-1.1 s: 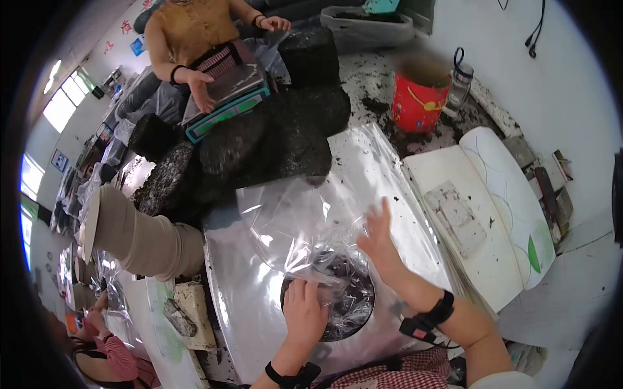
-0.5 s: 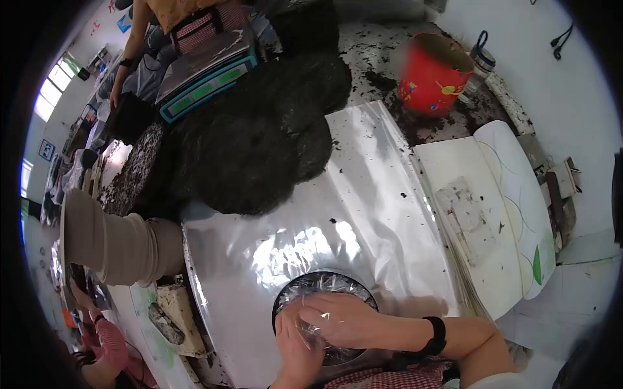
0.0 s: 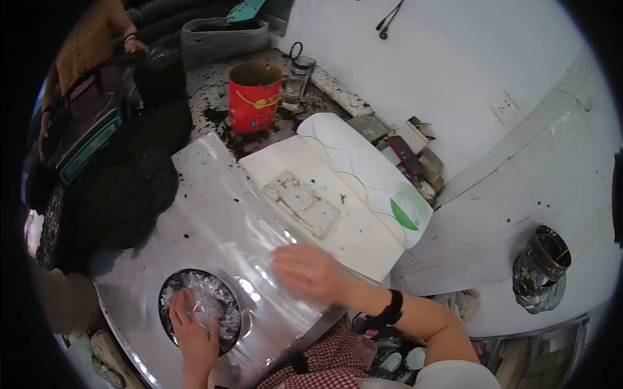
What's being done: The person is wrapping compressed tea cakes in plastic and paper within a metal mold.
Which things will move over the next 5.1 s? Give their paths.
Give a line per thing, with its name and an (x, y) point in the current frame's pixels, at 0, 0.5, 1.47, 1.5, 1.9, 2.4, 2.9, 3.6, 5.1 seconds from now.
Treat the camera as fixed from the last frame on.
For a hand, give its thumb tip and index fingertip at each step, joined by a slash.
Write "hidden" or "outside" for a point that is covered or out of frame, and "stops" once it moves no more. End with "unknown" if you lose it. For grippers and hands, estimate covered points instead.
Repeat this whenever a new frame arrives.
metal ring mold: (200, 312) (200, 312) (200, 312) (200, 312) (229, 332) (224, 365) (258, 340) (230, 312) (204, 264)
plastic-wrapped dark tea cake: (202, 309) (202, 309) (202, 309) (202, 309) (202, 309) (157, 286) hidden hidden hidden
clear plastic sheet: (202, 307) (217, 310) (164, 328) (164, 328) (164, 328) (157, 285) hidden hidden hidden
round green and white label: hidden hidden (168, 317) (168, 320) (169, 320) (151, 293) hidden hidden hidden
clear plastic sheet: hidden hidden hidden hidden hidden (194, 332) (186, 314) (176, 321) (154, 315)
left hand: (213, 319)/(186, 292) (210, 316)/(187, 289) (162, 320)/(145, 296) (150, 320)/(137, 301) (191, 348)/(194, 335) (182, 373)/(173, 359) (200, 384)/(196, 379) (199, 388)/(196, 383) (94, 327)/(69, 301)
right hand: (287, 272)/(280, 257) (421, 206)/(420, 205) (177, 322)/(161, 285) (177, 325)/(159, 288) (189, 335)/(176, 319) (171, 292)/(179, 261) (287, 354)/(272, 343) (256, 368)/(247, 350) (133, 188)/(148, 177)

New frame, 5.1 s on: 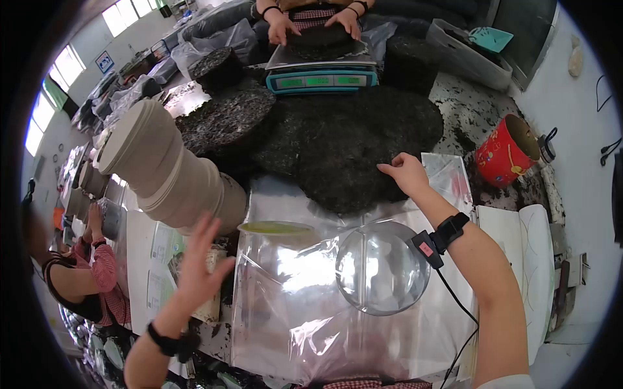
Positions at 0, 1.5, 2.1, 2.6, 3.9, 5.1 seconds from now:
dark round tea cake: (375, 151) (413, 146) (382, 267) (375, 275) hidden hidden
dark round tea cake: hidden (347, 166) (347, 166) (347, 166) (362, 303) (391, 339)
left hand: (231, 261)/(217, 218) (357, 307)/(371, 297) (393, 309)/(384, 244) (381, 313)/(380, 267) (256, 292)/(279, 261) (299, 310)/(322, 278)
right hand: (378, 163)/(395, 162) (452, 160)/(438, 156) (375, 297)/(376, 242) (376, 301)/(362, 260) (415, 280)/(406, 262) (418, 341)/(461, 281)

